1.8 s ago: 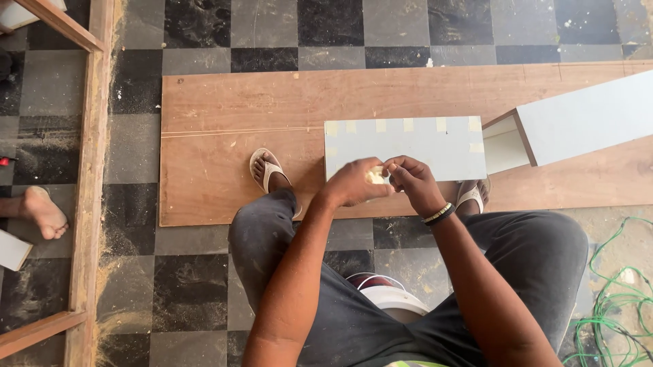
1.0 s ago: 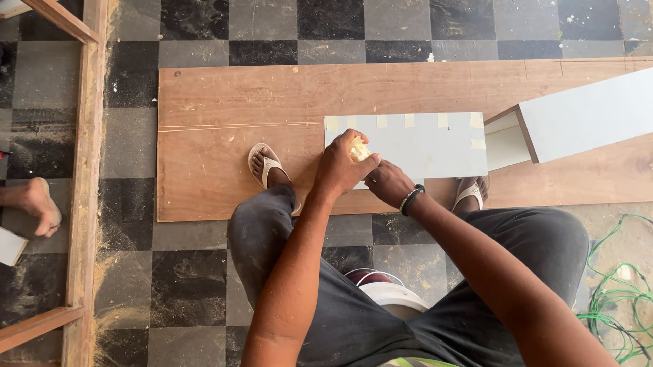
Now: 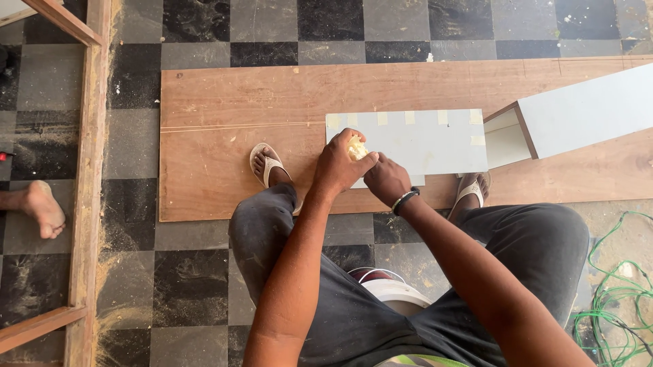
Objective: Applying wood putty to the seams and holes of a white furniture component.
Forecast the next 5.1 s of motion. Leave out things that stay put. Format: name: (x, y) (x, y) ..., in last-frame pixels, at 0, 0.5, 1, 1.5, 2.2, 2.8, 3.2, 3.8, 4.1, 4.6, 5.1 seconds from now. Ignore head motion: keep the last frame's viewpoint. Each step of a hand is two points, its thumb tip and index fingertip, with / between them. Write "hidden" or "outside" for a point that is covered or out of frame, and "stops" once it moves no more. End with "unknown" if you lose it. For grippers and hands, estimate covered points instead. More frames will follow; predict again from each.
crumpled ball of masking tape: (356, 149) (358, 150) (358, 153) (360, 152) (364, 152) (365, 153) (367, 144) (322, 134) (323, 136) stops
left hand: (378, 156)/(362, 141) (378, 157)/(362, 143) (377, 159)/(361, 144) (378, 159)/(362, 144) (382, 160)/(367, 143) (383, 162)/(368, 145) (388, 151)/(381, 143) (312, 120)/(313, 116) (315, 120)/(314, 116) stops
right hand: (366, 169)/(368, 162) (371, 193)/(374, 193) (366, 180)/(370, 181) (367, 172)/(372, 166) (366, 196)/(372, 194) (373, 185)/(371, 193) (375, 152)/(375, 153) (350, 165)/(344, 161) (339, 163)/(336, 157) (337, 164)/(340, 163) (340, 160)/(339, 153)

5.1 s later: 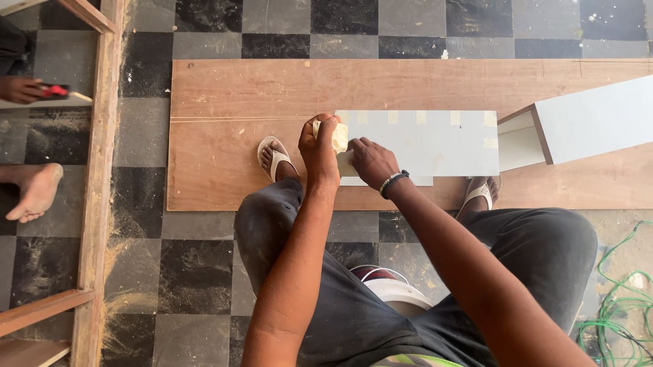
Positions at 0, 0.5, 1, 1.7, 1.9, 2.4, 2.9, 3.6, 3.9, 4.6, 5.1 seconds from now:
crumpled ball of masking tape: (338, 137) (340, 133) (345, 128) (373, 177) (371, 168) (358, 154) (388, 145) (378, 174) (386, 146) (417, 161) (416, 161)
left hand: (331, 119)/(329, 116) (333, 115)/(332, 113) (339, 109)/(338, 107) (390, 191)/(383, 159) (391, 182)/(382, 167) (339, 128)/(373, 128) (342, 127)/(354, 130) (348, 132)/(345, 131) (351, 164)/(343, 160) (335, 161)/(337, 161) (339, 171)/(337, 163)
right hand: (351, 158)/(351, 150) (348, 157)/(354, 156) (354, 195)/(358, 201) (382, 200)/(378, 206) (390, 168)/(386, 171) (358, 144)/(352, 130) (395, 125)/(384, 128) (372, 175)/(367, 155) (374, 142)/(380, 144) (420, 137)/(408, 156) (418, 140)/(405, 157)

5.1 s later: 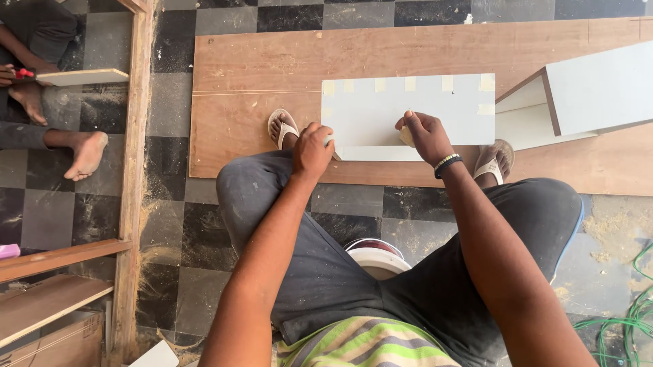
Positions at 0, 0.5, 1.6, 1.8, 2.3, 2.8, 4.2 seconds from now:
left hand: (332, 142)/(330, 134) (326, 133)/(327, 134) (309, 128)/(317, 137) (316, 123)/(310, 130) (290, 128)/(290, 127) (330, 119)/(326, 112) (327, 120)/(325, 118)
right hand: (407, 111)/(398, 130) (406, 118)/(399, 132) (400, 115)/(396, 129) (400, 115)/(395, 129) (402, 121)/(396, 132) (398, 125)/(394, 135) (396, 125)/(392, 138)

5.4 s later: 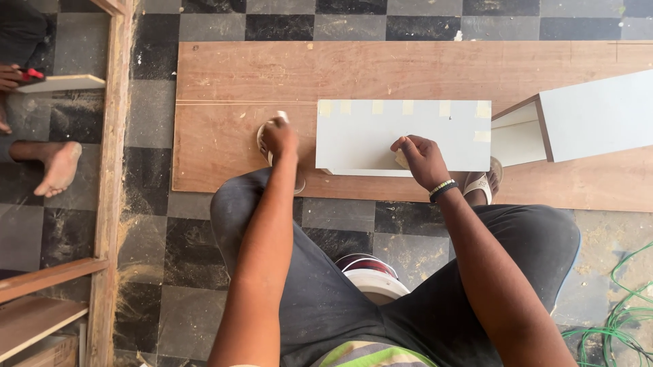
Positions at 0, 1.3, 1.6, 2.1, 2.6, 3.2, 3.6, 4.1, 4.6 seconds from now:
crumpled ball of masking tape: (402, 158) (395, 145) (410, 140) (405, 146) (406, 148) (402, 151) (402, 153) (400, 154) (400, 158)
white drawer box with taped edges: (404, 136) (407, 136) (407, 136) (412, 138) (413, 141) (414, 145) (409, 147) (408, 148) (405, 152)
left hand: (279, 117)/(284, 126) (380, 138)/(383, 135) (365, 127)/(365, 121) (338, 129)/(333, 117) (332, 121)/(330, 121) (331, 118)/(331, 117) (337, 127)/(331, 117) (335, 128)/(329, 127) (333, 112)/(325, 112)
right hand: (400, 137)/(394, 152) (381, 153)/(378, 135) (391, 138)/(398, 139) (392, 152)/(392, 141) (391, 153)/(393, 144) (389, 157)/(389, 146) (386, 157)/(389, 149) stops

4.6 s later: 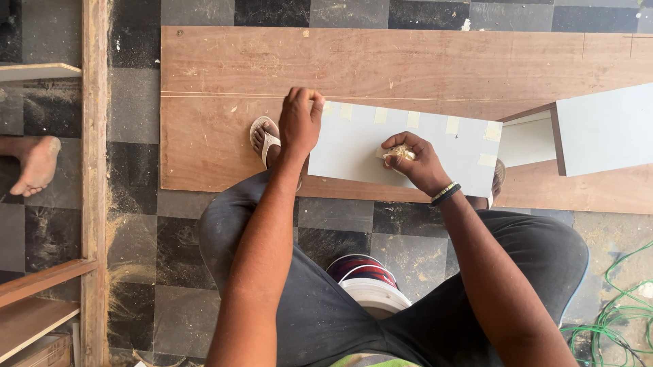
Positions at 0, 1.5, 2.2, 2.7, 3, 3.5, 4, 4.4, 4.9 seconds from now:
crumpled ball of masking tape: (399, 155) (400, 157) (416, 160) (428, 156) (419, 162) (408, 162) stops
left hand: (325, 100)/(316, 100) (280, 92)/(281, 98) (432, 171)/(418, 143) (441, 185)/(414, 135) (422, 206)/(396, 168) (326, 127)/(324, 125) (325, 129)/(327, 119) (324, 127)/(326, 116) (323, 126)/(324, 123)
right hand: (384, 157)/(386, 149) (388, 162)/(385, 147) (415, 141)/(405, 134) (417, 136)/(410, 136) (403, 147)/(402, 157) (406, 142)/(400, 155) stops

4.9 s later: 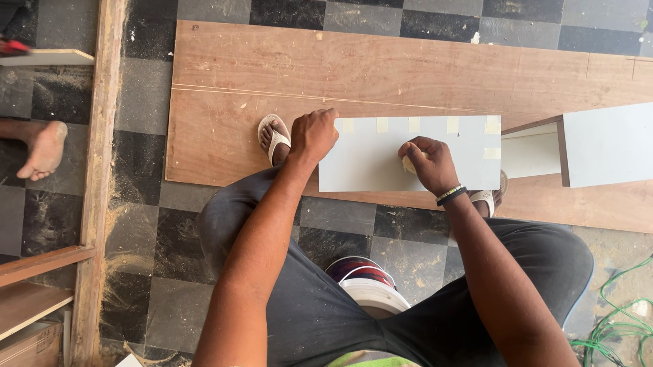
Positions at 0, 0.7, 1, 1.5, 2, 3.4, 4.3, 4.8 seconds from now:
crumpled ball of masking tape: (410, 163) (409, 163) (409, 164) (410, 164) (413, 164) (413, 145) (422, 161) (421, 159)
left hand: (329, 126)/(330, 123) (330, 122)/(333, 115) (334, 133)/(323, 124) (319, 126)/(313, 128) (293, 100)/(286, 101) (422, 155)/(415, 132) (356, 135)/(353, 122) (346, 127)/(347, 125)
right hand: (405, 144)/(402, 155) (405, 144)/(402, 155) (404, 146)/(400, 156) (406, 145)/(402, 157) (408, 146)/(404, 156) (440, 135)/(412, 125) (423, 133)/(414, 137) (423, 131)/(413, 136)

